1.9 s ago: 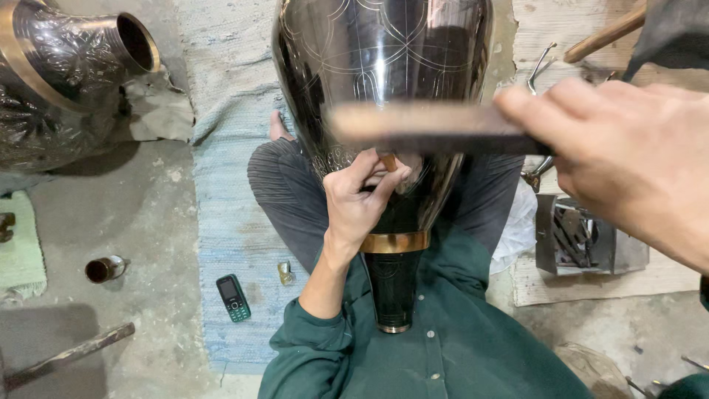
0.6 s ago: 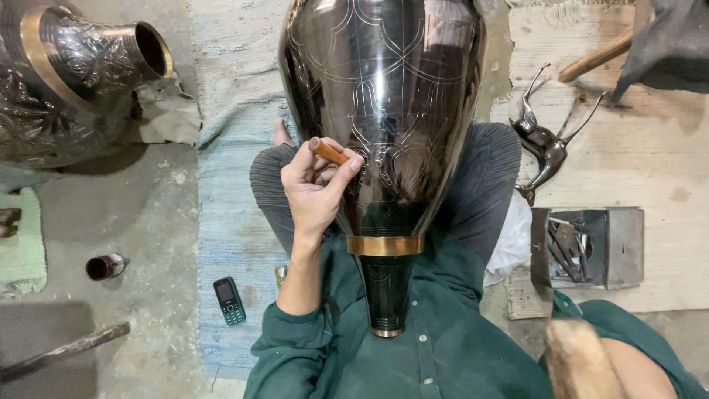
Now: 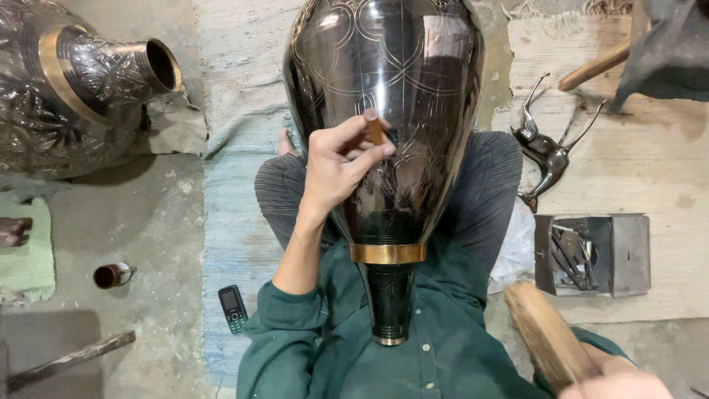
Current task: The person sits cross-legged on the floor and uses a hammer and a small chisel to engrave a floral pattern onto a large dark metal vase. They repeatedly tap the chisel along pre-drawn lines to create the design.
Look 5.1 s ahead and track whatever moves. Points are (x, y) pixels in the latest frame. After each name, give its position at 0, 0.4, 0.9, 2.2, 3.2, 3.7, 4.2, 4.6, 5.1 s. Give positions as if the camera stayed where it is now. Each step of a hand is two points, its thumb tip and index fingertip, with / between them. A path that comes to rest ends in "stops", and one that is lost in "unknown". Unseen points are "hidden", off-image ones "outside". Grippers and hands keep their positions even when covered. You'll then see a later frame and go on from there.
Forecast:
small orange-handled chisel: (376, 131) (427, 120) (443, 134) (376, 125) (443, 132) (451, 132) (448, 126) (372, 125) (385, 120)
flat wooden mallet stick: (551, 338) (504, 161) (532, 151) (480, 88) (541, 154) (500, 165) (514, 157) (498, 128) (482, 67)
left hand: (392, 146)/(387, 121) (421, 147)/(437, 102) (427, 154)/(456, 119) (395, 134)/(374, 108) (431, 154)/(452, 118) (439, 154)/(464, 122) (436, 145)/(457, 112) (392, 138)/(371, 108) (398, 140)/(384, 104)
right hand: (568, 366)/(585, 364) (498, 204)/(515, 174) (525, 181)/(559, 148) (552, 104)/(507, 58) (536, 182)/(555, 144) (510, 200)/(529, 164) (531, 194)/(542, 156) (534, 162)/(524, 108) (562, 96)/(521, 40)

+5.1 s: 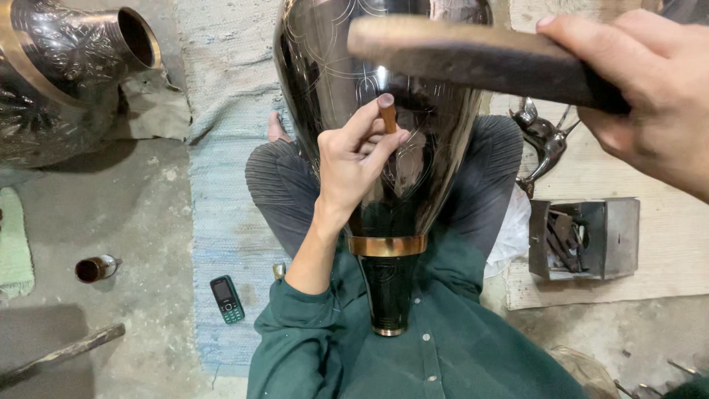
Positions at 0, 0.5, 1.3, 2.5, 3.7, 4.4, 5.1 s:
small orange-handled chisel: (389, 115) (426, 114) (411, 117) (395, 110) (369, 151) (399, 115) (389, 125)
flat wooden mallet stick: (498, 61) (538, 103) (526, 91) (525, 41) (437, 112) (540, 62) (496, 55)
left hand: (402, 136)/(388, 98) (422, 142)/(430, 103) (416, 142)/(409, 107) (405, 132)/(399, 99) (387, 143)/(370, 145) (407, 139)/(406, 94) (399, 143)/(387, 104)
right hand: (583, 94)/(545, 32) (590, 139)/(579, 83) (583, 139)/(562, 80) (569, 92)/(541, 37) (537, 84)/(467, 54) (571, 121)/(558, 66) (573, 110)/(535, 54)

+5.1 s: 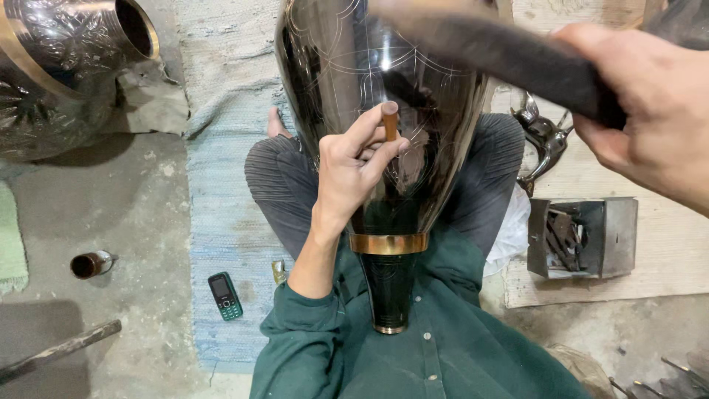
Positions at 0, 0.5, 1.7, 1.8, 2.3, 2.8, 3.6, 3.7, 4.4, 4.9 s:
small orange-handled chisel: (391, 123) (365, 149) (416, 118) (427, 122) (452, 148) (451, 136) (398, 113) (399, 112) (404, 119) (368, 149)
flat wooden mallet stick: (504, 53) (424, 103) (551, 72) (532, 121) (564, 176) (550, 166) (524, 106) (559, 78) (506, 91) (487, 101)
left hand: (401, 142)/(389, 102) (389, 149)/(370, 141) (422, 144)/(421, 97) (426, 146)/(430, 99) (432, 167)/(462, 137) (433, 159)/(460, 128) (409, 136)/(402, 89) (407, 136)/(405, 91) (412, 140)/(406, 97) (392, 149)/(363, 130)
right hand: (581, 112)/(545, 53) (535, 104)/(482, 63) (595, 143)/(580, 80) (598, 159)/(591, 97) (532, 196)/(560, 173) (530, 196)/(555, 168) (553, 149)/(562, 99) (561, 141)/(573, 83) (581, 122)/(562, 64) (561, 132)/(539, 72)

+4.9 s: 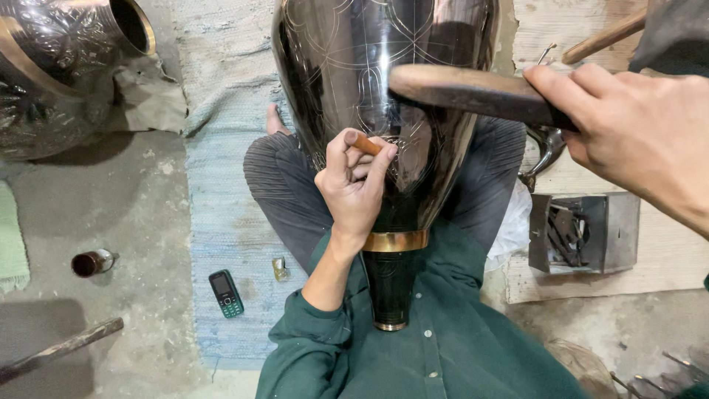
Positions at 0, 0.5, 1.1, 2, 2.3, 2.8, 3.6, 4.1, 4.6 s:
small orange-handled chisel: (367, 145) (376, 134) (391, 133) (395, 139) (395, 137) (392, 146) (403, 145) (398, 112) (415, 104)
flat wooden mallet stick: (487, 95) (462, 85) (503, 55) (496, 108) (503, 84) (486, 79) (511, 91) (533, 167) (498, 124)
left hand: (391, 145)/(361, 127) (397, 146)/(377, 123) (409, 148)/(394, 116) (403, 152)/(395, 122) (405, 154)/(398, 123) (404, 159)/(394, 131) (411, 164)/(402, 139) (410, 132)/(402, 94) (420, 132)/(421, 84)
right hand: (563, 126)/(540, 66) (578, 88)/(511, 49) (577, 125)/(543, 56) (577, 126)/(544, 63) (565, 121)/(539, 59) (552, 125)/(533, 67) (561, 161)/(535, 103) (485, 195)/(503, 185) (517, 167)/(534, 161)

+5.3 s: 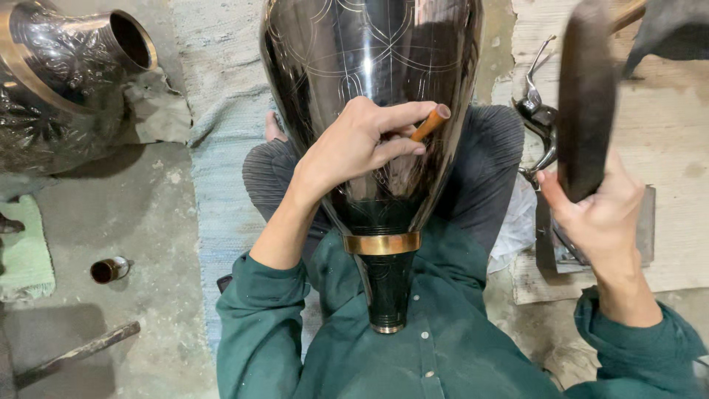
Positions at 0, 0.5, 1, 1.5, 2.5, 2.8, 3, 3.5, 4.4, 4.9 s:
small orange-handled chisel: (429, 124) (449, 154) (449, 146) (444, 135) (383, 130) (378, 120) (396, 107) (404, 110) (406, 117) (382, 137)
flat wooden mallet stick: (585, 105) (510, 182) (509, 179) (539, 151) (488, 101) (495, 86) (506, 97) (572, 70) (509, 87) (473, 95)
left hand: (423, 151)/(441, 104) (428, 168)/(463, 143) (430, 163)/(469, 136) (431, 155)/(459, 121) (398, 144)/(384, 111) (395, 133)/(383, 102) (404, 132)/(402, 87) (408, 135)/(404, 92) (411, 140)/(405, 99) (397, 143)/(377, 126)
right hand: (544, 171)/(565, 161) (516, 215)/(532, 194) (511, 209)/(527, 197) (544, 183)/(564, 169) (576, 116)/(559, 68) (569, 115)/(564, 79) (569, 138)/(563, 96) (573, 121)/(594, 78) (581, 122)/(569, 82) (572, 102)/(554, 66)

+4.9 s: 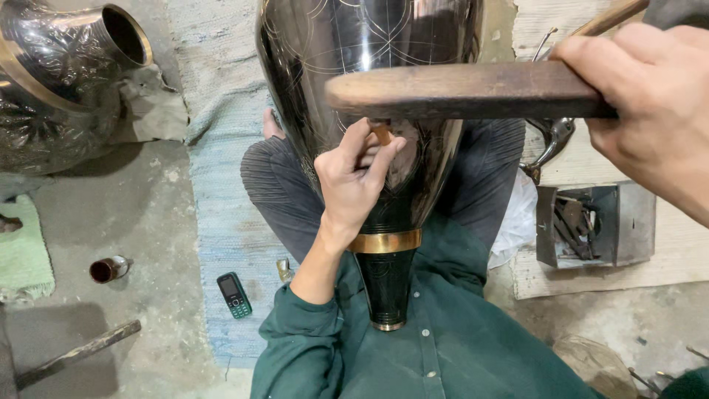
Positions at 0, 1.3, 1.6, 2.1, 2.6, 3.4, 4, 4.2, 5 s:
small orange-handled chisel: (382, 134) (428, 118) (454, 133) (461, 129) (460, 127) (413, 108) (413, 109) (409, 121) (422, 123)
flat wooden mallet stick: (476, 91) (523, 113) (574, 159) (499, 176) (565, 158) (551, 67) (537, 90) (519, 108) (575, 81)
left hand: (397, 141)/(377, 123) (427, 143)/(430, 100) (438, 158)/(463, 128) (442, 152)/(470, 122) (439, 150)/(462, 122) (416, 134)/(418, 87) (418, 135)/(414, 87) (413, 145)/(418, 99) (418, 147)/(425, 105)
right hand: (579, 97)/(561, 60) (600, 156)/(599, 128) (544, 196)/(565, 190) (498, 222)/(518, 198) (536, 203)/(565, 175) (590, 118)/(599, 87) (587, 140)/(593, 98) (574, 149)/(574, 119) (563, 148)/(590, 114)

